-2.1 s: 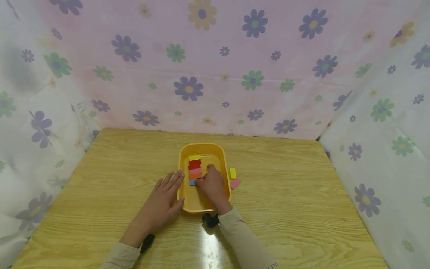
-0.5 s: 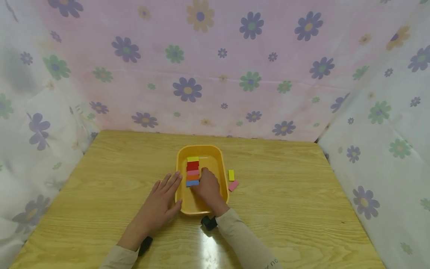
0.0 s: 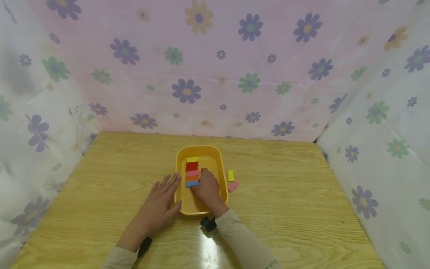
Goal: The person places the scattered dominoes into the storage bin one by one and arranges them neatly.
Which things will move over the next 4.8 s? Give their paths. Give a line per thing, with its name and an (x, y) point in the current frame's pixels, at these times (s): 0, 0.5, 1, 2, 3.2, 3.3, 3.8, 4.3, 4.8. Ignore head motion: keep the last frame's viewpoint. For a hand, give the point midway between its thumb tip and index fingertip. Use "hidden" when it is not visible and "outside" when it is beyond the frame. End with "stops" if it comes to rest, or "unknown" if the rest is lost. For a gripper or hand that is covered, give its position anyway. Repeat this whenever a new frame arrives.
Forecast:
pink domino: (232, 186) (232, 186) (232, 186) (231, 188) (233, 189) (234, 189) (235, 187) (239, 179) (240, 176)
right hand: (192, 180) (191, 178) (194, 172) (228, 181) (230, 190) (230, 190) (232, 189) (236, 181) (238, 176)

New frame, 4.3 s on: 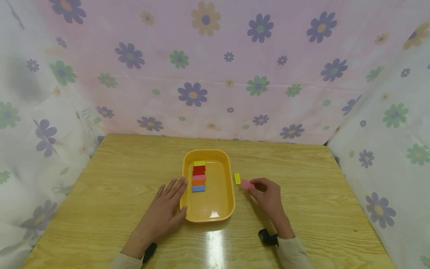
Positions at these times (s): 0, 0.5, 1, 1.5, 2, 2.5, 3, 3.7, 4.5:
pink domino: (247, 185) (248, 181) (237, 185) (217, 192) (213, 192) (206, 189) (198, 189) (198, 198) (196, 195)
right hand: (244, 186) (246, 181) (237, 183) (219, 188) (213, 187) (206, 184) (198, 183) (198, 190) (199, 187)

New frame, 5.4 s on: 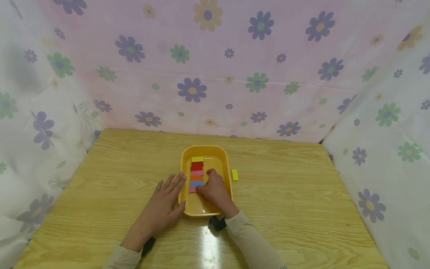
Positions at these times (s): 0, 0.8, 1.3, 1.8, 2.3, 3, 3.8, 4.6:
right hand: (198, 181) (199, 180) (200, 180) (205, 176) (228, 170) (236, 175) (230, 176) (230, 176)

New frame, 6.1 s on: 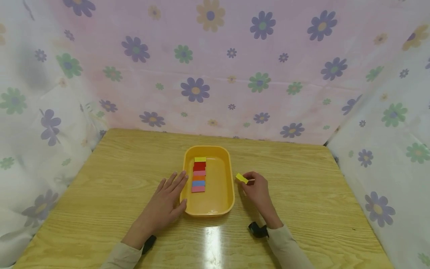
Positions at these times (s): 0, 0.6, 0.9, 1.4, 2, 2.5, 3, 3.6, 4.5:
yellow domino: (242, 179) (239, 182) (240, 181) (238, 181) (222, 185) (208, 182) (200, 179) (195, 196) (195, 194)
right hand: (237, 181) (236, 183) (237, 180) (238, 178) (222, 182) (207, 178) (199, 174) (197, 186) (200, 185)

